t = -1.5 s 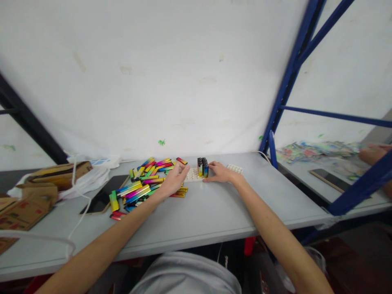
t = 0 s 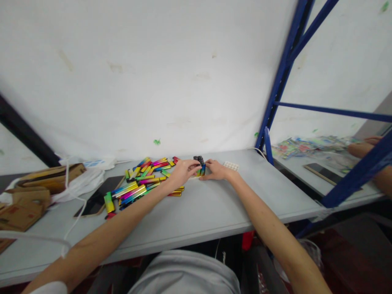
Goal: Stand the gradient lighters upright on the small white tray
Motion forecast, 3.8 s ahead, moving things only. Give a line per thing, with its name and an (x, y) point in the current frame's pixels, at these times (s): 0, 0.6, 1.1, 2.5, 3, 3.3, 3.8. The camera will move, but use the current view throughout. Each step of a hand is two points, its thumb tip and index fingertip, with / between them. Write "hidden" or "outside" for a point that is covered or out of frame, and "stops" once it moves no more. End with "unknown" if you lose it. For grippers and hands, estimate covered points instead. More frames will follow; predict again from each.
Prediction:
red-gold gradient lighter: hidden hidden hidden (174, 151) (177, 158) (178, 156) (181, 166)
left hand: (202, 167)/(201, 167) (199, 168)/(199, 157) (153, 151)/(152, 151) (174, 154)/(175, 155) (179, 152)/(178, 155) (182, 156)/(182, 158) (188, 163)/(181, 174)

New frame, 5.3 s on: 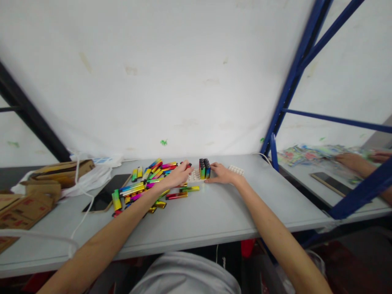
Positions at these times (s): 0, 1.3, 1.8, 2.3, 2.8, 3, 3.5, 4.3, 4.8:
green-yellow gradient lighter: (190, 189) (190, 189) (190, 189) (191, 189) (182, 164) (179, 169) (181, 173) (172, 170) (172, 170)
left hand: (194, 168)/(189, 170) (200, 168)/(195, 170) (180, 176)/(178, 175) (196, 193)/(192, 190) (185, 167)/(186, 166) (185, 168)/(184, 168) (190, 172)/(186, 178) (175, 162)/(170, 175) (176, 162)/(172, 175)

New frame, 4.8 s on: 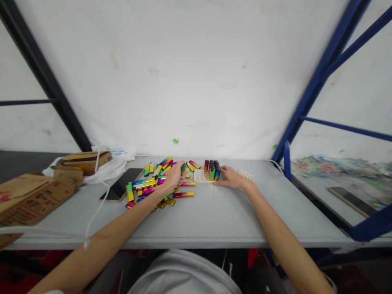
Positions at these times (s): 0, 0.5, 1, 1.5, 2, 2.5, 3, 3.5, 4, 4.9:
green-yellow gradient lighter: (183, 168) (185, 169) (189, 170) (203, 172) (207, 167) stops
red-gold gradient lighter: (187, 185) (187, 185) (187, 185) (187, 185) (187, 185) (187, 185) (187, 185) (187, 160) (183, 171) (182, 169)
left hand: (188, 161)/(183, 173) (188, 163)/(184, 173) (194, 163)/(191, 171) (205, 169)/(203, 167) (208, 167)/(208, 166) (205, 170)/(206, 158) (186, 185)/(184, 183) (189, 159)/(188, 159) (187, 161)/(187, 173) (184, 163)/(183, 172)

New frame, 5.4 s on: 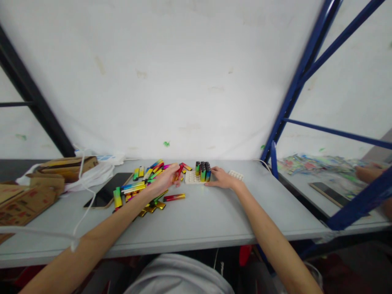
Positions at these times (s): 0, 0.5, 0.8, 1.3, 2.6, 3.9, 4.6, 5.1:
red-gold gradient lighter: (179, 172) (198, 169) (198, 171) (197, 171) (198, 171) (198, 171) (198, 171) hidden
red-gold gradient lighter: (175, 197) (175, 197) (175, 197) (175, 197) (179, 174) (180, 170) (182, 171) (197, 170)
left hand: (182, 166)/(182, 172) (202, 171)/(202, 169) (197, 172)/(199, 171) (199, 174)/(196, 175) (185, 178)/(183, 173) (184, 164)/(179, 174) (186, 163)/(183, 174) (198, 169)/(198, 168)

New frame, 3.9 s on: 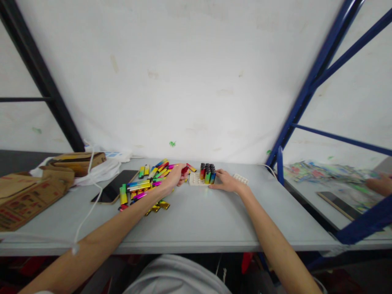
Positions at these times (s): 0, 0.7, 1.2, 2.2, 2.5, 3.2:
red-gold gradient lighter: (184, 171) (186, 172) (201, 171) (202, 174) stops
left hand: (189, 164)/(184, 175) (191, 163)/(188, 175) (203, 171)/(203, 169) (206, 177)/(204, 171) (191, 178)/(186, 179) (172, 171)/(171, 171)

